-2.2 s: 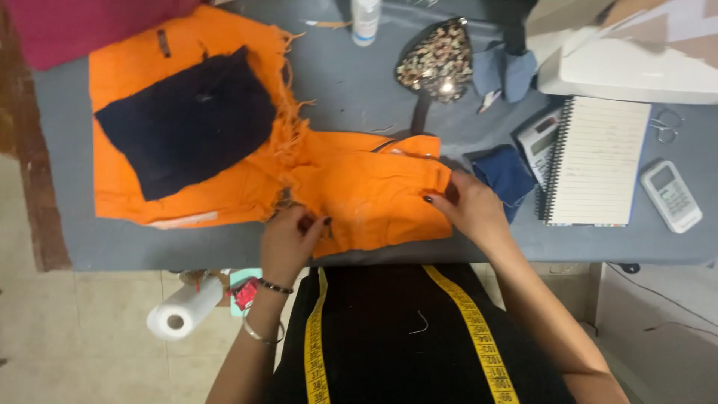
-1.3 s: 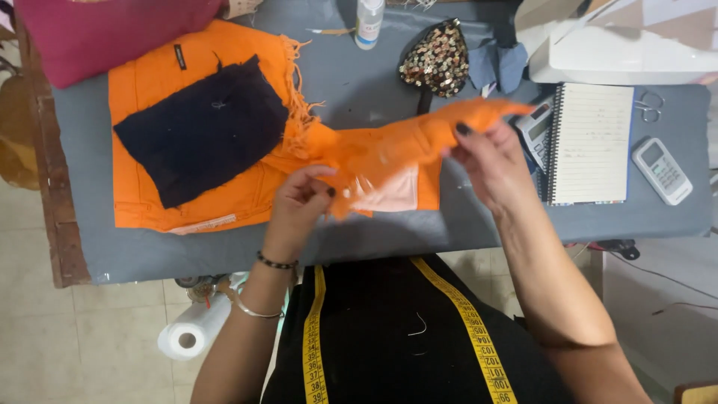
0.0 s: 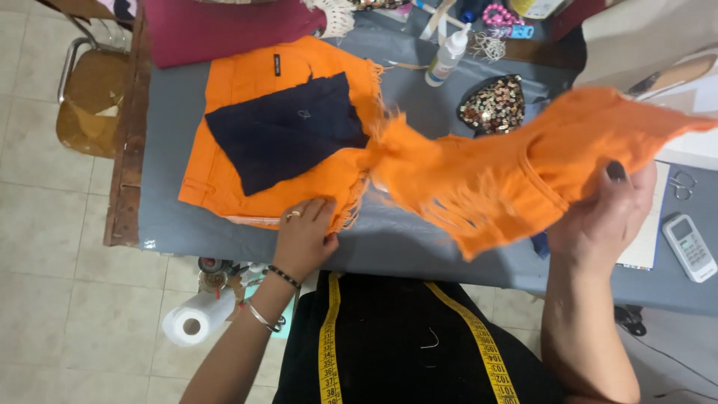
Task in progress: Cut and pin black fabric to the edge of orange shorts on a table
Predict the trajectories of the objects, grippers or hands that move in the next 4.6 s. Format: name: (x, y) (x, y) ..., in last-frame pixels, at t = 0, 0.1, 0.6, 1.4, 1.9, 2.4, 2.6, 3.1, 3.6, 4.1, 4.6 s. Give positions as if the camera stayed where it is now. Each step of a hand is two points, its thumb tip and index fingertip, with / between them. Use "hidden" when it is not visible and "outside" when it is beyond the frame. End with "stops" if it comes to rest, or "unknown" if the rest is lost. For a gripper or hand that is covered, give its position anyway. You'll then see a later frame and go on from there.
orange denim shorts: (365, 163) (363, 168) (362, 201) (289, 178) (291, 176) (296, 177) (303, 180) (279, 166) (280, 171) (270, 170) (285, 171)
black fabric piece: (286, 132) (286, 132) (286, 132) (286, 132) (286, 132) (286, 132) (255, 158) outside (386, 137) (367, 134) (367, 134)
left hand: (330, 233)/(334, 200) (319, 224)/(331, 207) (292, 287)/(303, 280) (249, 227)/(247, 220) (271, 246)/(272, 234) (256, 247)/(247, 237) (256, 247)/(250, 234) (239, 229)/(229, 246) (261, 247)/(238, 212) (232, 231)/(200, 197) (245, 236)/(225, 204)
right hand: (602, 171)/(616, 133) (601, 185)/(617, 151) (542, 255)/(542, 260) (308, 252)/(295, 228) (314, 154)/(320, 100) (376, 107)/(374, 114) (385, 104)/(386, 103) (472, 13)/(460, 12) (360, 119)/(362, 114) (323, 77)/(317, 55) (335, 229)/(319, 221)

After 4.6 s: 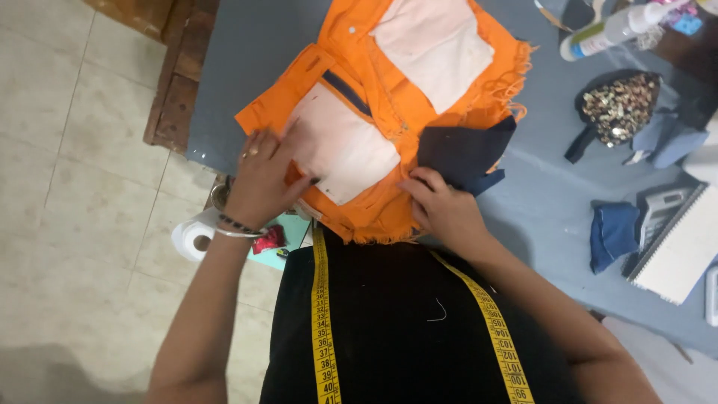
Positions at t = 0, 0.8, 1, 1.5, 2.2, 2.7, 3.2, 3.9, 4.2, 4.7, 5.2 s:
orange denim shorts: (381, 118) (424, 88) (431, 87) (434, 90) (439, 89) (440, 90) (431, 90) (435, 92) (432, 92) (439, 93) (438, 96)
black fabric piece: (466, 155) (523, 150) (546, 223) (567, 237) stops
left hand: (314, 179)/(301, 138) (360, 190)/(369, 165) (344, 187)/(362, 177) (363, 186)/(372, 178) (347, 164)/(350, 161) (341, 185)/(343, 178) (355, 145)/(338, 116) (363, 153)/(340, 120) (352, 152)/(335, 109) (345, 163)/(358, 140) (383, 174)/(387, 151)
right hand: (418, 199)/(405, 186) (508, 189)/(502, 187) (580, 232)/(578, 221) (426, 229)/(431, 223) (468, 224)/(469, 218) (471, 216)/(471, 214) (469, 171)/(480, 174) (487, 185)/(495, 177) (496, 187)/(507, 174) (512, 206)/(519, 192) (582, 219)/(591, 211)

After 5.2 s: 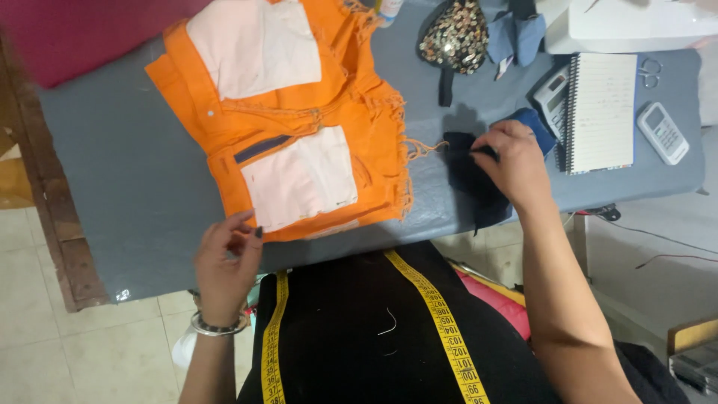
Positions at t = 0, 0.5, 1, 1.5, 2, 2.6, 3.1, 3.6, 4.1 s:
black fabric piece: (479, 180) (492, 149) (495, 179) (479, 191) (334, 237) (321, 235) (314, 259) (319, 237) (318, 240)
left hand: (259, 233)/(251, 211) (471, 187)/(481, 167) (439, 210)/(434, 193) (416, 235)/(410, 218) (265, 240)/(257, 242) (242, 243)/(232, 242) (232, 279)/(229, 275) (241, 250)/(229, 246) (235, 249)/(220, 257)
right hand: (476, 156)/(476, 146) (532, 179)/(544, 180) (593, 113)/(599, 117) (560, 150)/(563, 149) (402, 212)/(409, 210) (391, 213)/(397, 211) (390, 256)/(385, 254) (392, 216)/(393, 213) (390, 215)/(394, 217)

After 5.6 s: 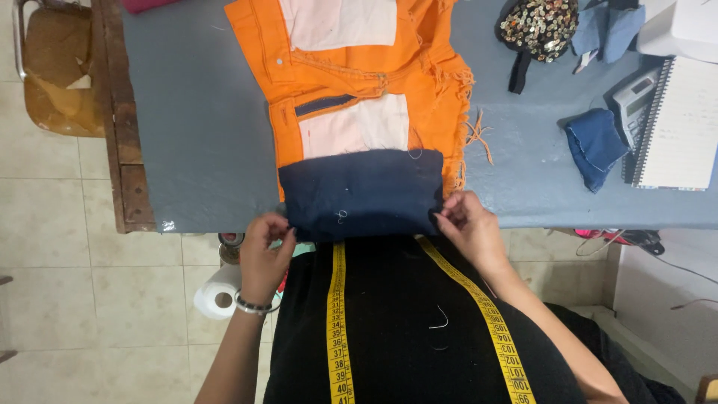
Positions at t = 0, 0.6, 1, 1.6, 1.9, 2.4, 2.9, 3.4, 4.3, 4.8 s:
black fabric piece: (361, 196) (365, 207) (357, 204) (372, 212) (527, 159) (527, 185) (531, 173) (529, 170) (551, 173) (507, 179)
left hand: (292, 232)/(283, 227) (296, 214)/(281, 210) (277, 218)/(267, 213) (307, 226)/(291, 200) (408, 184)/(417, 178) (456, 204)/(458, 197) (471, 152)/(460, 152) (466, 154)/(458, 153) (492, 182)/(497, 165) (440, 174)/(444, 164)
right hand: (436, 220)/(449, 208) (433, 186)/(445, 175) (430, 187)/(435, 182) (445, 206)/(447, 194) (644, 174)/(663, 168) (598, 227)/(600, 216) (590, 182)/(597, 183) (591, 177)/(603, 175) (614, 175)/(615, 162) (561, 162)/(564, 151)

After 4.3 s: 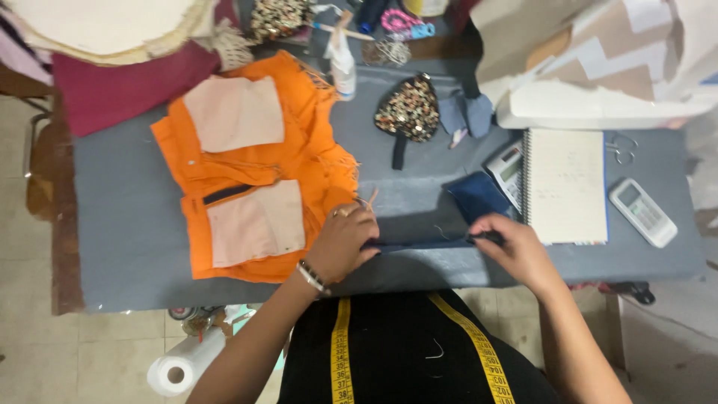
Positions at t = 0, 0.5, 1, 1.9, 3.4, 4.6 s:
black fabric piece: (421, 242) (384, 249) (403, 236) (378, 202) (382, 196) (381, 197)
metal scissors: (620, 148) (620, 148) (620, 148) hidden (531, 310) (422, 309)
left hand: (373, 252)/(377, 237) (318, 248)/(322, 238) (341, 229)/(346, 227) (382, 266)/(377, 268) (396, 286)/(402, 269) (405, 258)/(406, 225)
right hand: (474, 242)/(471, 230) (435, 231)/(437, 221) (461, 218)/(461, 207) (629, 156)/(622, 137) (537, 363)/(505, 331) (439, 332)/(406, 337)

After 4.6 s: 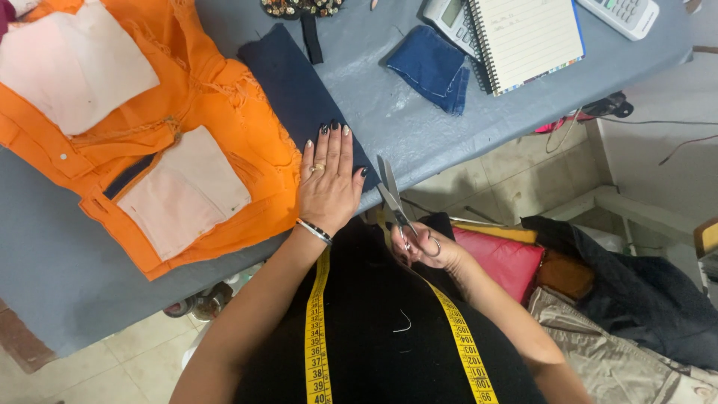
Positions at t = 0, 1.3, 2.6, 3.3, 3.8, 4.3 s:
black fabric piece: (305, 110) (325, 130) (323, 129) (324, 126) (324, 127) (338, 138)
metal scissors: (402, 215) (404, 227) (394, 203) (387, 189) (384, 179) (384, 179)
left hand: (363, 169)/(348, 132) (378, 212)/(382, 197) (366, 189)/(358, 148) (368, 192)/(358, 148) (368, 192)/(359, 149) (343, 135)/(337, 93)
right hand: (427, 230)/(398, 248) (434, 249)/(407, 262) (417, 225)/(396, 238) (407, 205)/(389, 225) (401, 193)/(389, 217) (398, 190)/(392, 215)

